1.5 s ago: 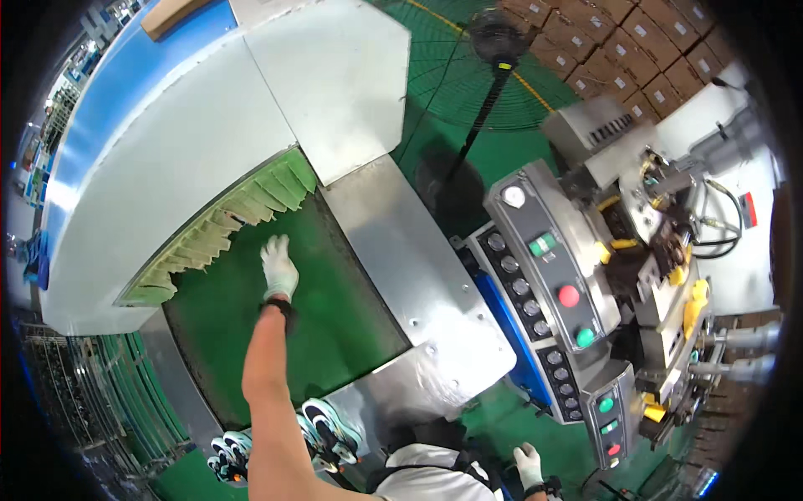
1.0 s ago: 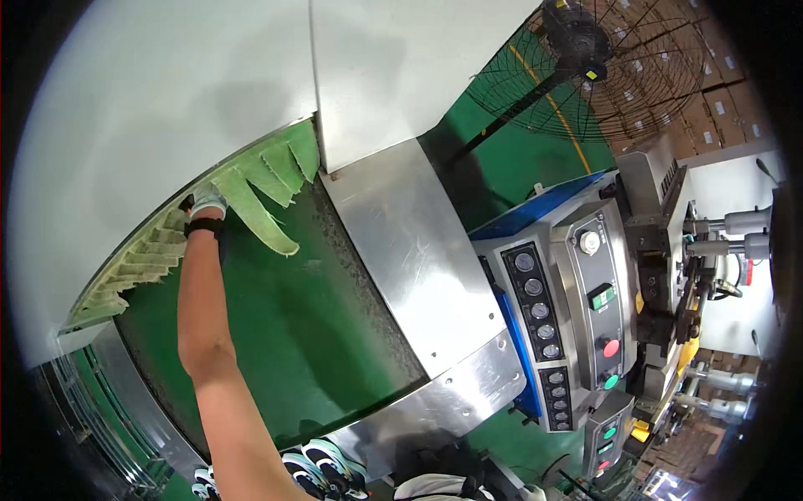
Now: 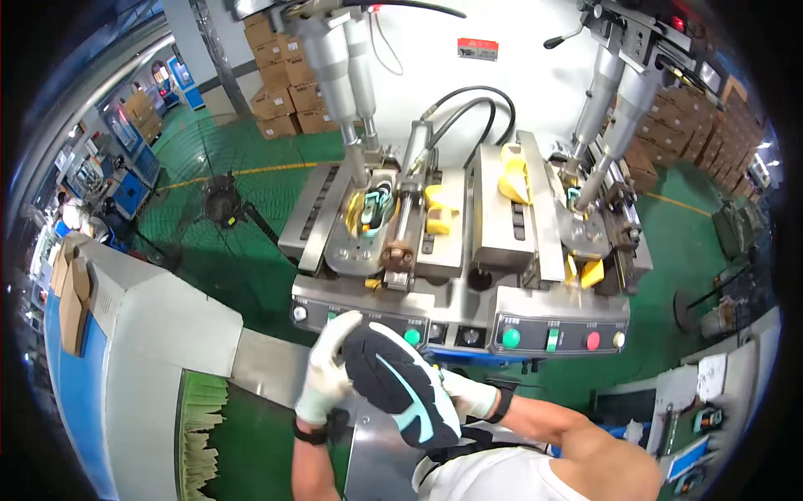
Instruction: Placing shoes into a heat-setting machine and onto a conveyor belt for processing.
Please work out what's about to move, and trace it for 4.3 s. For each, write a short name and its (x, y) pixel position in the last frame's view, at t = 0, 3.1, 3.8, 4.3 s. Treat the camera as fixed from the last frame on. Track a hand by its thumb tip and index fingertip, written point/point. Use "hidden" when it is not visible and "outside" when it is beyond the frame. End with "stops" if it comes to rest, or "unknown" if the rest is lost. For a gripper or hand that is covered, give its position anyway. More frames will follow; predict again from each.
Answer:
left hand: (373, 354)/(362, 319) (206, 475)/(212, 479) (192, 472)/(193, 474) (245, 480)/(237, 477)
right hand: (436, 380)/(404, 377) (500, 396)/(491, 369) (570, 416)/(578, 398) (495, 420)/(501, 400)

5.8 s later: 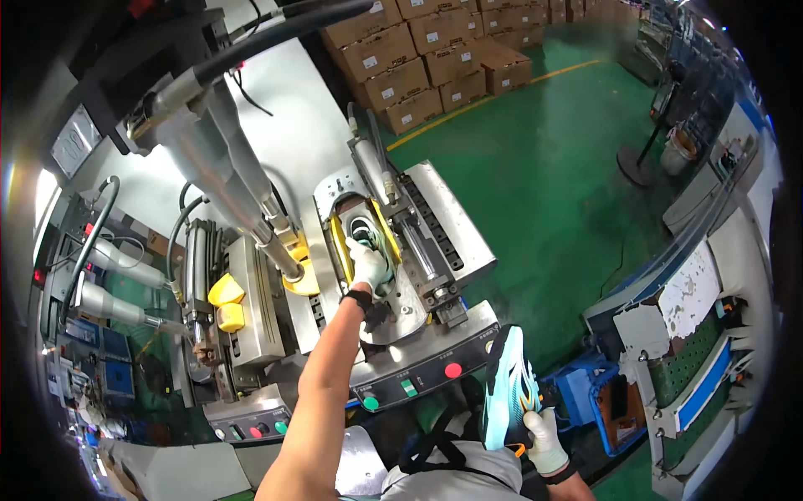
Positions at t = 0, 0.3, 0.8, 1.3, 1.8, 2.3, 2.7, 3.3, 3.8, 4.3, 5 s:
black and mint sneaker: outside outside outside outside (362, 497) (352, 469) (476, 451) (707, 364) (708, 371) stops
black and mint sneaker: (368, 244) (380, 265) (352, 457) (361, 474) (369, 470) (373, 463) (518, 453) (702, 427) hidden hidden hidden
black and mint sneaker: (511, 388) (450, 374) (382, 239) (315, 265) stops
left hand: (394, 250)/(369, 236) (357, 280)/(349, 272) (341, 481)/(329, 470) (379, 482)/(357, 480) (386, 495)/outside (374, 482)/(357, 476) (467, 476)/(463, 448) (688, 375)/(697, 339) (437, 445)/(434, 443) outside outside
right hand: (533, 415)/(529, 386) (490, 384)/(490, 358) (386, 242)/(405, 228) (363, 313)/(358, 282) (380, 463)/(368, 433) (375, 468)/(383, 451) (516, 471)/(537, 452) (706, 421)/(714, 423) (535, 426)/(533, 414) (476, 431)/(480, 424) (464, 458)/(478, 447)

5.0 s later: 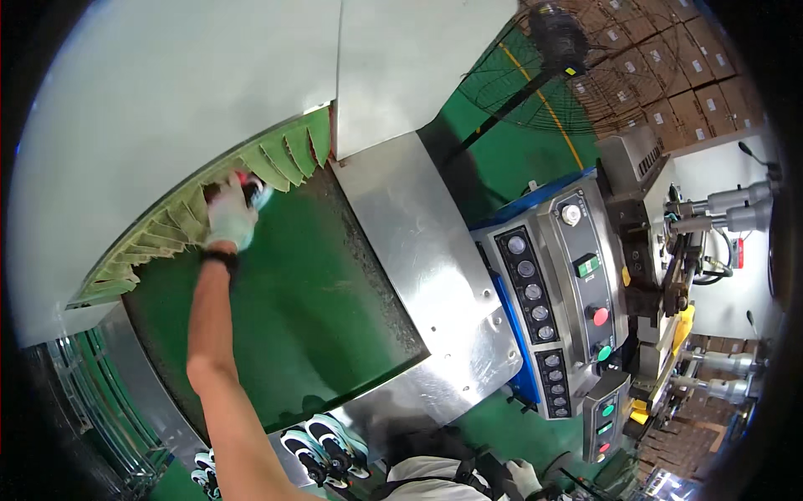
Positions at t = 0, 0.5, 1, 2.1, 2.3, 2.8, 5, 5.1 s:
black and mint sneaker: hidden (648, 228) (648, 228) (519, 312) (415, 366) (388, 381) (401, 405) (401, 405)
black and mint sneaker: (251, 192) (557, 448) (675, 412) (645, 240) (622, 231) (628, 219) hidden hidden
black and mint sneaker: hidden hidden hidden hidden hidden hidden (175, 255) (175, 282)
left hand: (258, 207)/(242, 186) (451, 418)/(444, 396) (644, 291)/(655, 268) (512, 324)/(506, 305) (418, 375)/(400, 365) (402, 401)/(384, 400) (156, 275)/(149, 273) (185, 301)/(176, 296)
right hand: (510, 461)/(508, 460) (489, 413)/(468, 406) (631, 427)/(618, 386) (655, 247)/(647, 238) (630, 221)/(629, 227) (619, 202)/(616, 205) (502, 454)/(511, 445) (499, 448)/(510, 438)

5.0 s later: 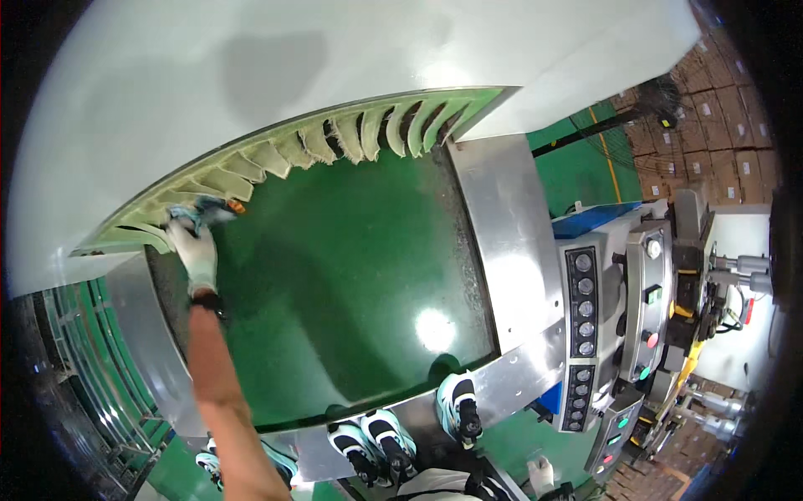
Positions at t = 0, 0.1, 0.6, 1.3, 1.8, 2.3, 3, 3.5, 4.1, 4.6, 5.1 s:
black and mint sneaker: (459, 408) (459, 408) (459, 408) (459, 408) (459, 408) (459, 408) (459, 408) (454, 391) (538, 409) outside outside
black and mint sneaker: (691, 406) (691, 406) (691, 406) (691, 406) (673, 415) (633, 432) (532, 404) (559, 408) (585, 459) outside outside
black and mint sneaker: (205, 213) (207, 249) (571, 414) (613, 487) (615, 481) (649, 381) (670, 395) stops
left hand: (174, 235)/(165, 231) (213, 273)/(202, 266) (524, 417)/(536, 404) (652, 395)/(658, 376) (659, 378)/(655, 376) (595, 429)/(591, 406) (473, 407)/(465, 382) (458, 416)/(443, 394) (524, 427)/(528, 399) outside outside
right hand: (522, 460)/(529, 452) (522, 455)/(530, 445) (517, 432)/(540, 406) (593, 491)/(592, 479) (592, 488)/(591, 478) (647, 371)/(646, 374) (593, 403)/(614, 391) (494, 406)/(522, 388) (529, 445)/(529, 434) outside outside

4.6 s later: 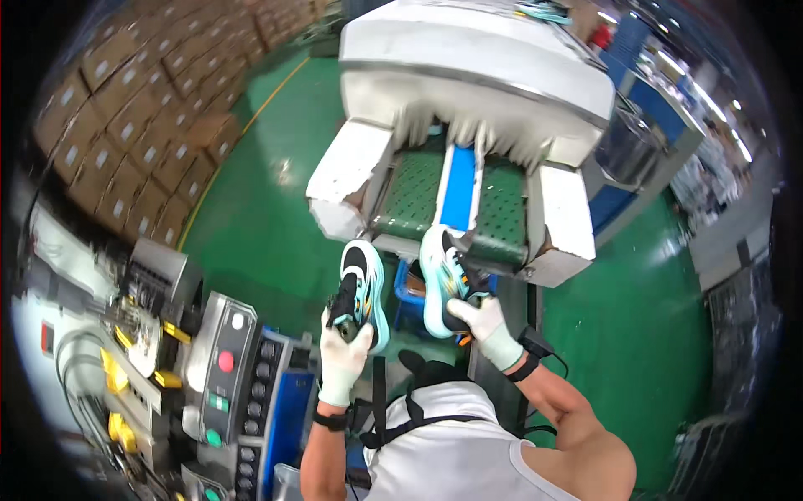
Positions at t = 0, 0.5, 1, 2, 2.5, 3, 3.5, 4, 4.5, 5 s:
black and mint sneaker: (360, 293) (431, 161) hidden hidden (436, 122) stops
black and mint sneaker: (449, 283) (505, 174) hidden hidden hidden hidden hidden hidden hidden hidden
black and mint sneaker: (134, 461) (134, 461) (134, 461) (134, 461) (134, 461) (134, 461) (154, 449) (171, 496) outside (379, 489)
black and mint sneaker: hidden hidden hidden outside outside (224, 495) (209, 422) (167, 448) (147, 417) (138, 429)
left hand: (366, 322)/(346, 295) (427, 183)/(405, 159) outside outside outside outside/(174, 499) (153, 445)/(142, 446) outside outside outside
right hand: (449, 299)/(451, 283) (493, 172)/(508, 162) (342, 341)/(330, 333) (339, 365)/(344, 348) (322, 470)/(318, 456) (221, 484)/(225, 487) (213, 422)/(217, 412) (170, 452)/(169, 440) (147, 423)/(150, 418) (135, 438)/(138, 435)

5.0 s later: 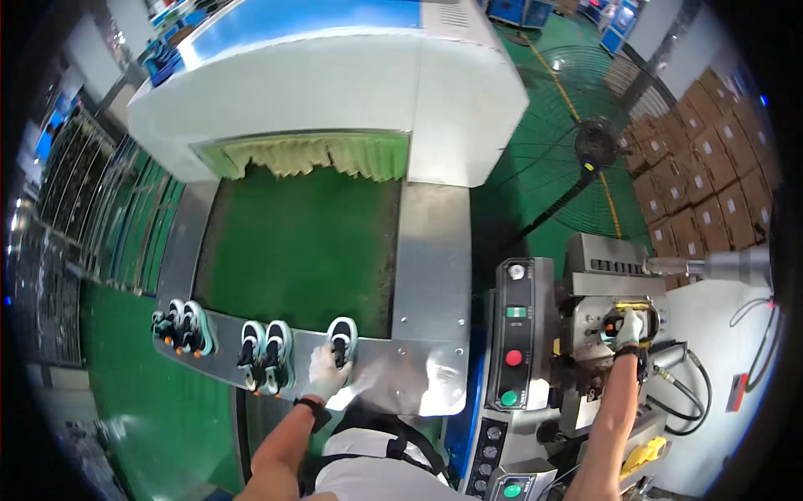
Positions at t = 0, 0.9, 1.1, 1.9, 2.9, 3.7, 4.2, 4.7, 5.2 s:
black and mint sneaker: (340, 347) (352, 400) (352, 400) (352, 400) (352, 400) (352, 400) (352, 400) (336, 352) (353, 338)
black and mint sneaker: outside outside outside outside (596, 451) (524, 478) (362, 359) (381, 381) (384, 364)
black and mint sneaker: (624, 326) hidden hidden hidden hidden hidden (631, 283) hidden hidden
black and mint sneaker: hidden hidden hidden (377, 369) outside outside (586, 465) (590, 488) hidden
left hand: (351, 363)/(334, 349) (349, 141)/(348, 136) (354, 153)/(349, 145) (362, 348)/(372, 332) (593, 462)/(602, 447) (514, 466)/(520, 454) (351, 364)/(349, 343) (347, 388)/(338, 357) (341, 373)/(345, 341)
right hand: (628, 310)/(624, 314) outside outside (391, 432)/(391, 420) outside outside (583, 469)/(584, 478) (485, 459)/(517, 459) (363, 366)/(387, 363)

